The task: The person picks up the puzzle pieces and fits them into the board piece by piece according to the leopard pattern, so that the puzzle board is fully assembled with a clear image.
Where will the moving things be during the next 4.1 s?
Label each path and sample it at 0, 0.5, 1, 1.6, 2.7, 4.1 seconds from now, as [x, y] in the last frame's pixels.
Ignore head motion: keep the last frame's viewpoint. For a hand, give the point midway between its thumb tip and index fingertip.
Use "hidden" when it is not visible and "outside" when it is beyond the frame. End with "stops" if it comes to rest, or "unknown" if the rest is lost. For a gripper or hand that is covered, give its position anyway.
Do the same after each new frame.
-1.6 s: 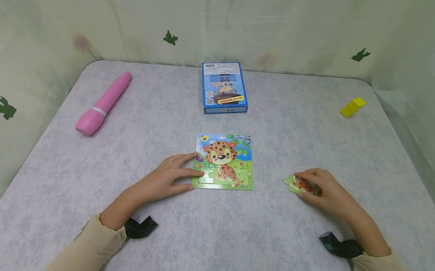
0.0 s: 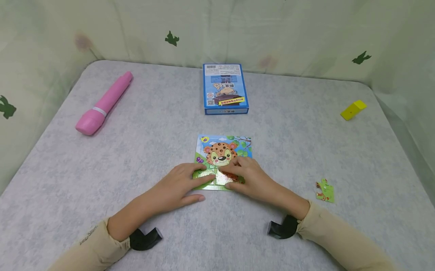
green puzzle piece with leopard tail: [326, 191] [326, 191] [326, 191] [326, 191] [325, 191] [243, 176]
right hand: [216, 178] [215, 179] [255, 170] [322, 179] [318, 189] [234, 175]

